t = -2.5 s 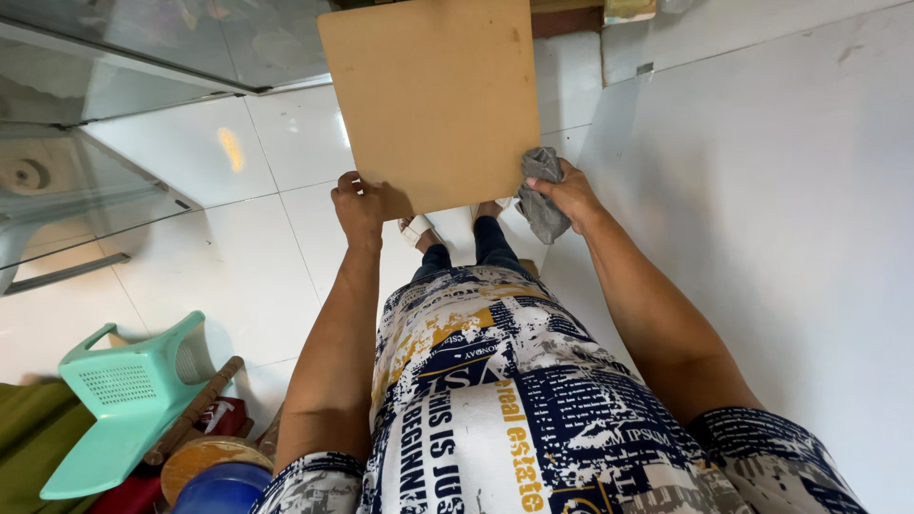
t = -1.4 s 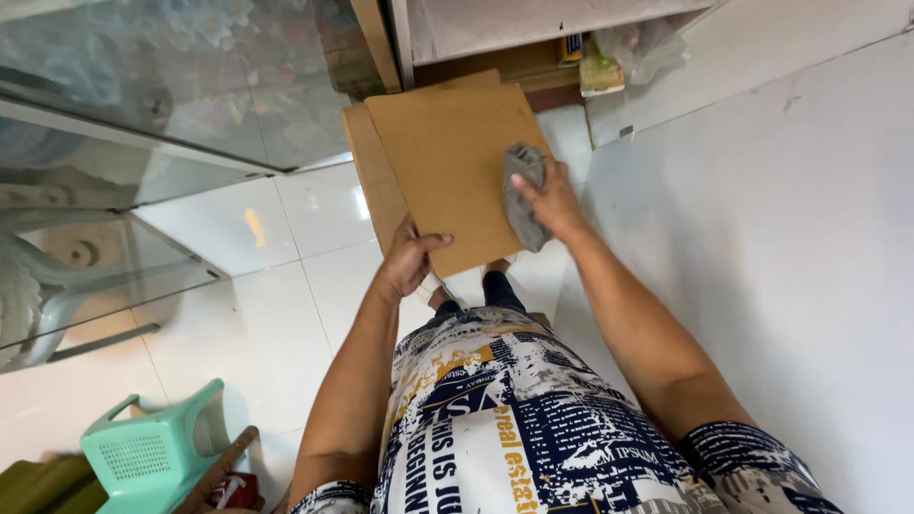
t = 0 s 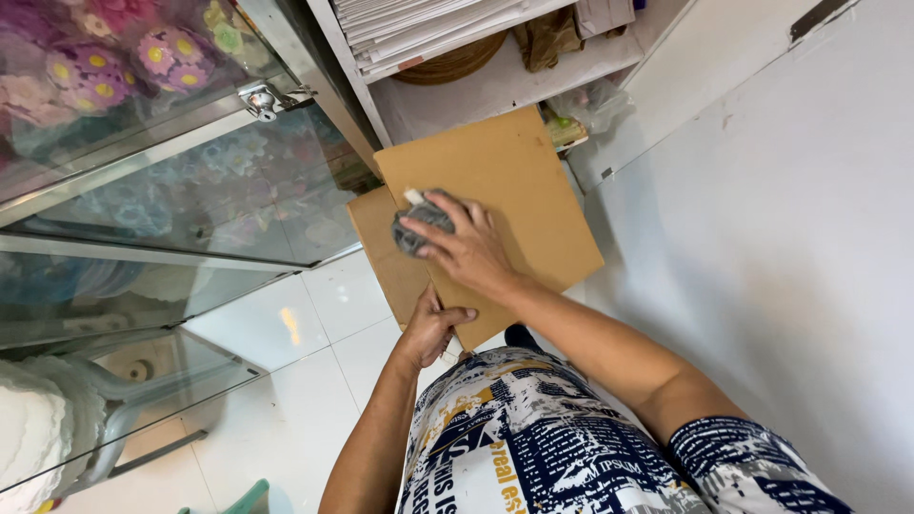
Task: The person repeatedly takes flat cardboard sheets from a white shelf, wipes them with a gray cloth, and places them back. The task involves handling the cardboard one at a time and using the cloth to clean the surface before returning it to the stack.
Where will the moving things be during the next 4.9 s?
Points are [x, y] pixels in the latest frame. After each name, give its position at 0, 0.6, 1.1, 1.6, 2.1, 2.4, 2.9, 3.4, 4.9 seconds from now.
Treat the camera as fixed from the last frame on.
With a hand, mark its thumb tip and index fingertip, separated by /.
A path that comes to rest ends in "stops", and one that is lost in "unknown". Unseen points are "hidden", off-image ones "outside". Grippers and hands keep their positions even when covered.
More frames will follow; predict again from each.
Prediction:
gray cloth: [423, 226] [504, 120] [471, 127] [476, 182] [523, 143] [497, 180] [511, 211] [488, 250] [637, 293]
smooth tan cardboard sheet: [487, 221] [506, 235] [510, 233] [508, 226] [491, 231] [494, 221] [487, 224] [493, 225] [511, 174]
left hand: [475, 316]/[463, 279] [489, 337]/[480, 292] [488, 339]/[476, 293] [478, 308]/[469, 278] [459, 315]/[452, 288] [448, 293]/[449, 274] [437, 292]/[444, 276] [442, 281]/[452, 271] [466, 349]/[466, 290]
right hand: [420, 248]/[402, 221] [492, 135]/[496, 107] [461, 146]/[455, 116] [465, 205]/[463, 172] [513, 166]/[511, 137] [488, 205]/[486, 176] [507, 237]/[502, 209] [482, 274]/[478, 246] [659, 235]/[630, 209]

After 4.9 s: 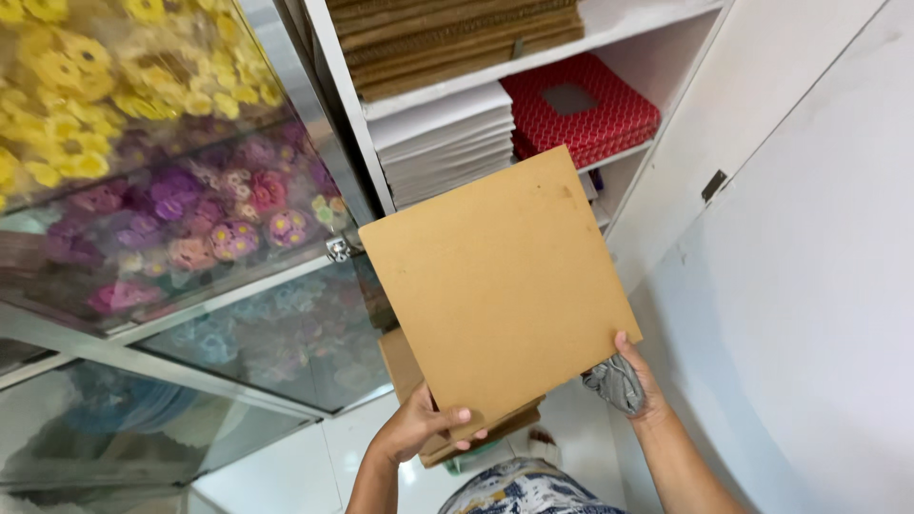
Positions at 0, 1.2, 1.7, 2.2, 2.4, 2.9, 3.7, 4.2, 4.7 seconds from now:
gray cloth: [615, 384] [611, 184] [635, 90] [620, 26] [613, 24] [603, 18] [655, 125] [525, 329] [526, 396]
smooth tan cardboard sheet: [500, 290] [492, 21] outside outside outside outside hidden hidden hidden
brown creased cardboard sheet: [406, 368] [406, 368] [406, 368] [406, 368] [406, 368] [406, 368] [406, 368] [406, 368] [451, 362]
left hand: [471, 415]/[472, 377] [441, 173]/[433, 153] [413, 55]/[407, 53] outside/[336, 7] outside outside unknown
right hand: [618, 331]/[597, 317] [618, 122]/[599, 119] [645, 27]/[609, 29] outside outside outside [669, 134]/[668, 123] [507, 317]/[511, 316] [514, 390]/[524, 372]

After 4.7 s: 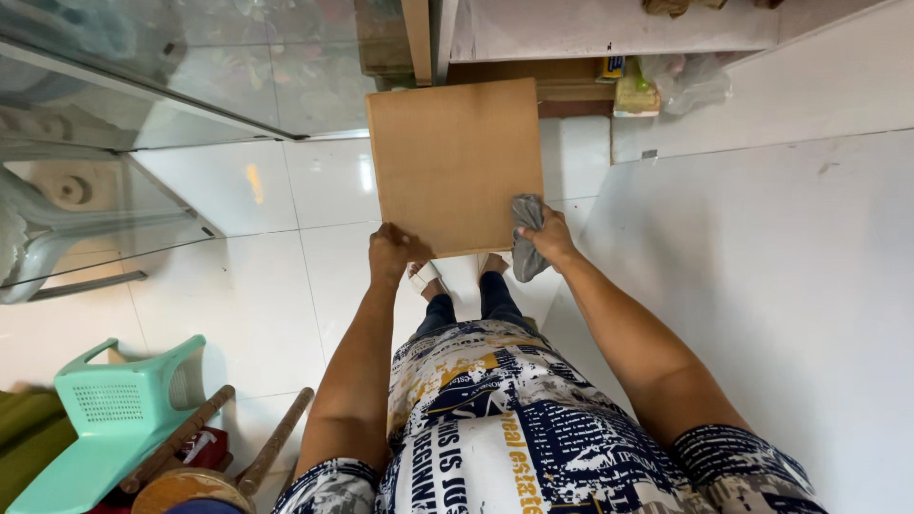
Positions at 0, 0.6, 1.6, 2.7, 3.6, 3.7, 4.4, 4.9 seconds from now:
gray cloth: [527, 237] [528, 241] [535, 162] [571, 112] [553, 157] [501, 198] [578, 175] [485, 240]
brown creased cardboard sheet: [457, 167] [454, 169] [519, 227] [571, 273] [576, 280] [577, 273] [559, 276] [554, 230]
left hand: [406, 237]/[391, 228] [413, 220]/[400, 222] [463, 299]/[457, 261] [478, 319]/[479, 278] [472, 310]/[465, 273] [473, 302]/[465, 265] [460, 299]/[447, 265] [458, 274]/[448, 246]
right hand: [518, 227]/[537, 207] [520, 229]/[535, 207] [539, 191]/[540, 143] [570, 148]/[586, 94] [553, 195]/[556, 150] [515, 235]/[508, 191] [578, 211]/[584, 167] [506, 269]/[492, 229]

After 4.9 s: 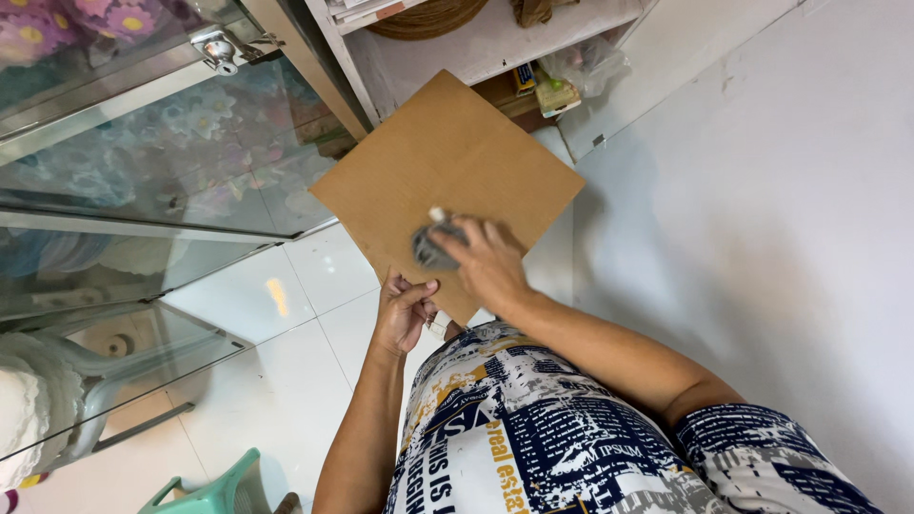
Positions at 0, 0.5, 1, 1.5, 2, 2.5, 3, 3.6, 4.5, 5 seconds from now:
gray cloth: [437, 246] [479, 214] [502, 182] [408, 225] [474, 104] [405, 164] [451, 198] [514, 228] [504, 285] [494, 297]
brown creased cardboard sheet: [448, 196] [435, 201] [433, 205] [480, 204] [476, 216] [493, 214] [458, 207] [415, 225] [430, 234] [416, 225]
left hand: [432, 287]/[416, 267] [422, 286]/[405, 271] [424, 291]/[406, 264] [451, 293]/[437, 269] [448, 310]/[439, 276] [448, 303]/[438, 270] [430, 286]/[417, 260] [402, 304]/[386, 280] [385, 310]/[385, 296] [420, 311]/[421, 309]
right hand: [466, 265]/[439, 234] [497, 238]/[479, 204] [516, 208]/[503, 172] [439, 246]/[407, 215] [486, 136]/[476, 91] [438, 193]/[407, 154] [473, 226]/[452, 190] [515, 228]/[512, 197] [497, 250]/[497, 256] [486, 256]/[485, 253]

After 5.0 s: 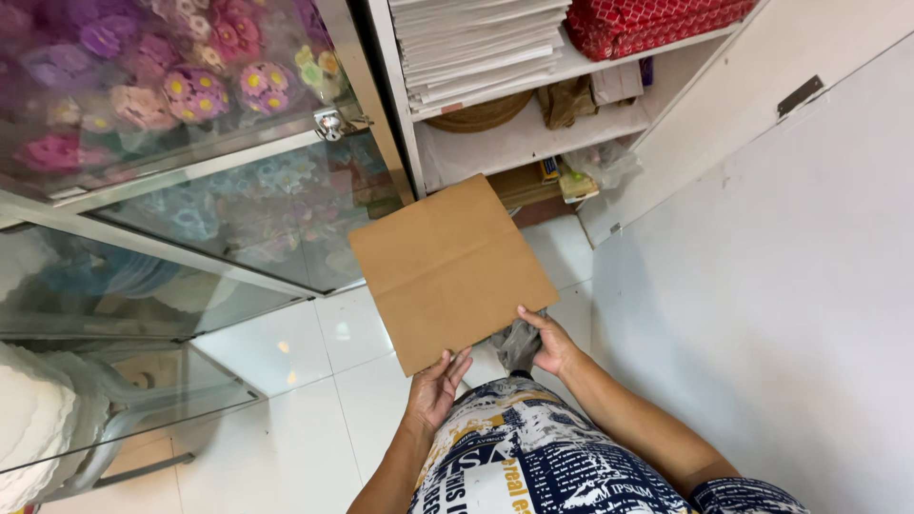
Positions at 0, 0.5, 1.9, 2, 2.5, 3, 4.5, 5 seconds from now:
gray cloth: [517, 344] [515, 338] [609, 140] [625, 122] [699, 67] outside outside outside
brown creased cardboard sheet: [453, 273] [437, 249] outside outside outside outside outside outside
left hand: [448, 351]/[448, 350] [448, 345]/[449, 341] [498, 121]/[508, 131] [514, 96]/[519, 111] [575, 33]/[577, 19] outside outside outside
right hand: [512, 305]/[511, 304] [518, 304]/[506, 293] [645, 74]/[622, 48] [669, 48]/[639, 25] outside outside outside outside

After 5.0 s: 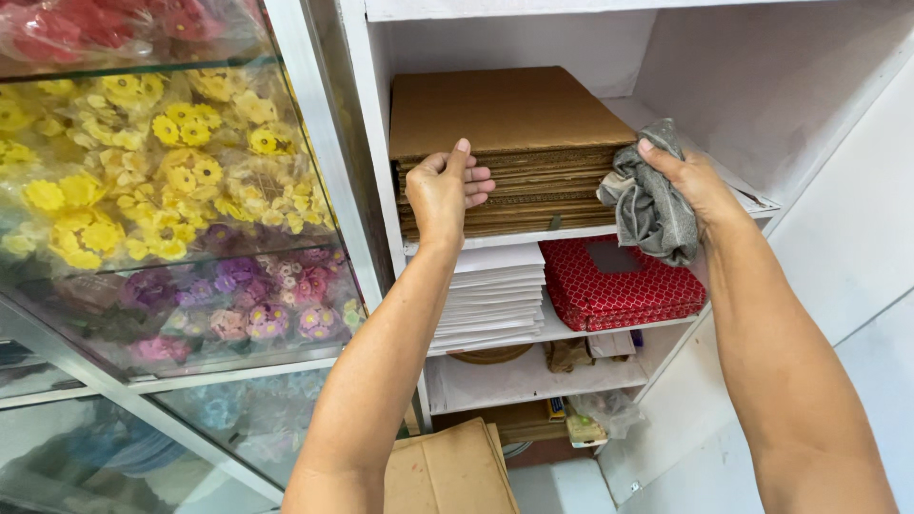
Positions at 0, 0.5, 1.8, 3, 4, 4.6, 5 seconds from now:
gray cloth: [651, 197] [649, 225] outside outside outside outside [494, 454]
stained creased cardboard sheet: [443, 481] [443, 481] [438, 506] [435, 505] [444, 511] [459, 498] outside
left hand: [465, 144]/[477, 161] [468, 227]/[477, 241] outside outside outside outside outside
right hand: [629, 146]/[635, 155] [644, 178]/[646, 173] outside outside [476, 512]/[494, 488] outside [499, 476]/[492, 439]

